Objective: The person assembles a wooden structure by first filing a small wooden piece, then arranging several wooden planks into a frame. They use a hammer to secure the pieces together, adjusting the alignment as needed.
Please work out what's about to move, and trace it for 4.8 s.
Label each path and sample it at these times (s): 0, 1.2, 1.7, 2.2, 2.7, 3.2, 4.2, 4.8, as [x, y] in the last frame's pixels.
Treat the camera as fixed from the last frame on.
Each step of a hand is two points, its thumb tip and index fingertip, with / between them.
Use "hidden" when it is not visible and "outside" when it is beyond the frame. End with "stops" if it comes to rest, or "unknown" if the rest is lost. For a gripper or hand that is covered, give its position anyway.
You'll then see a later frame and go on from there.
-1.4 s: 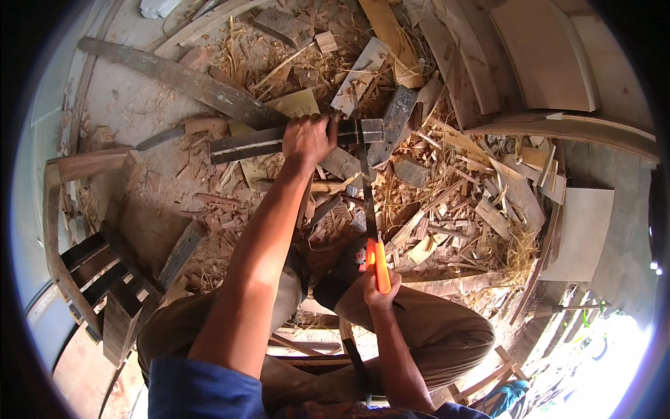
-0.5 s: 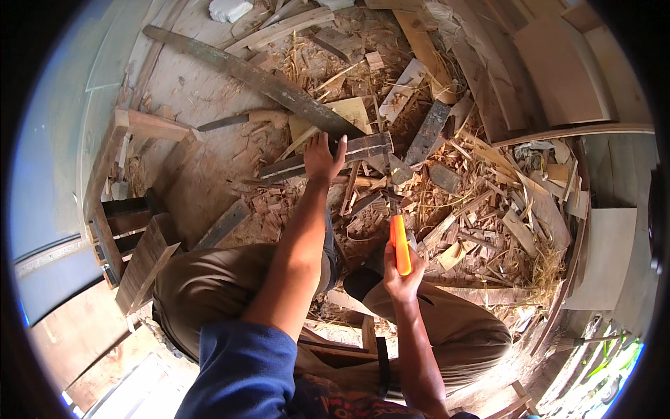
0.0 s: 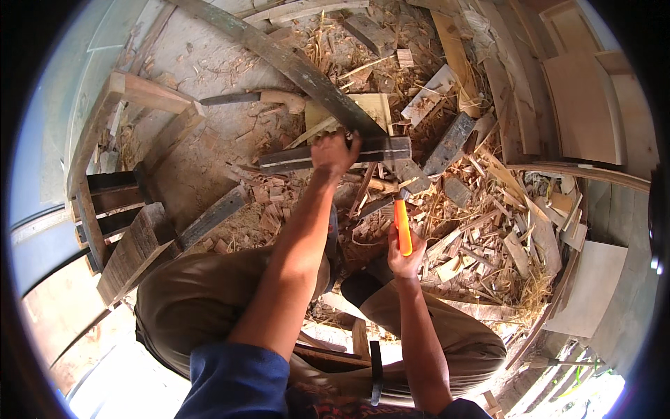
hand saw with orange handle: [399, 195] [394, 179] [395, 184] [402, 193] [402, 209] [402, 200] [418, 108] [430, 156]
short dark wooden plank with pale stripe: [335, 154] [315, 139] [317, 143] [321, 141] [319, 141] [319, 141] [317, 139] [308, 135]
left hand: [353, 134]/[339, 131] [331, 109]/[323, 126] [336, 113]/[328, 131] [334, 111]/[327, 131] [334, 112]/[326, 135] [333, 112]/[326, 132] [339, 112]/[324, 128] [343, 136]/[315, 113]
right hand: [389, 230]/[390, 231] [402, 223]/[402, 225] [405, 229]/[404, 219] [406, 237]/[409, 227] [407, 244]/[409, 230] [409, 242]/[406, 235] [436, 183]/[440, 179] [430, 255]/[435, 255]

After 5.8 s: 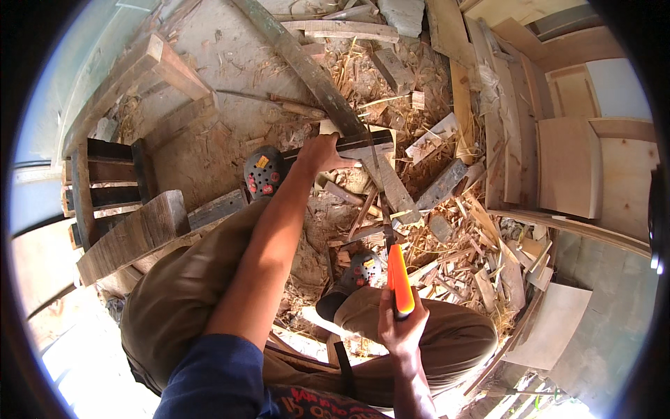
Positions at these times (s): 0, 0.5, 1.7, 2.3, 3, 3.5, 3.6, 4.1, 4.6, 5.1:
hand saw with orange handle: [390, 233] [389, 229] [381, 196] [389, 223] [388, 226] [392, 233] [384, 181] [378, 155] [383, 207] [391, 237]
right hand: [384, 290]/[390, 294] [386, 288]/[389, 292] [381, 253]/[381, 265] [382, 273]/[383, 274] [388, 270]/[391, 264] [387, 277]/[389, 277] [380, 234]/[383, 238] [375, 209]/[377, 216] [381, 257]/[382, 261] [387, 268]/[386, 274]

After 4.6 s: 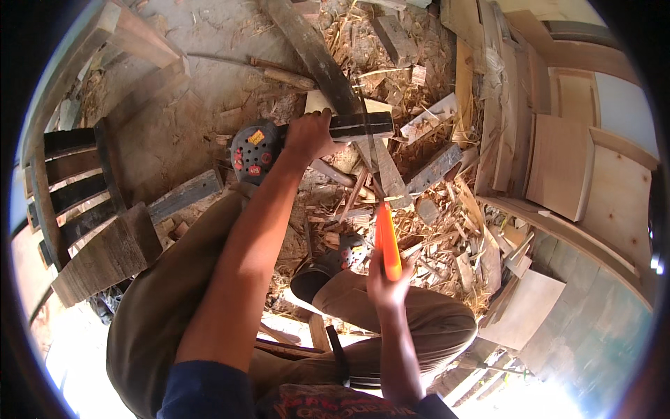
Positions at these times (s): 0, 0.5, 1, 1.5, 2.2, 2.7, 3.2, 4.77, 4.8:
hand saw with orange handle: [380, 197] [387, 232] [381, 170] [434, 217] [440, 227] [429, 227] [449, 315] [388, 154] [390, 153]
short dark wooden plank with pale stripe: [314, 130] [316, 131] [314, 130] [310, 121] [363, 97] [362, 110] [381, 153] [348, 163] [348, 163]
left hand: [347, 146]/[326, 119] [345, 147]/[326, 119] [345, 148]/[326, 118] [342, 146]/[324, 113] [492, 203]/[450, 184] [453, 298]/[428, 229] [381, 344]/[371, 297] [57, 237]/[55, 236] [56, 236]/[55, 235]
right hand: [375, 252]/[375, 255] [381, 266]/[380, 270] [376, 225]/[376, 231] [413, 265]/[406, 270] [424, 233]/[418, 229] [406, 231]/[404, 231] [434, 330]/[422, 308] [343, 160]/[364, 159] [341, 162]/[362, 159]

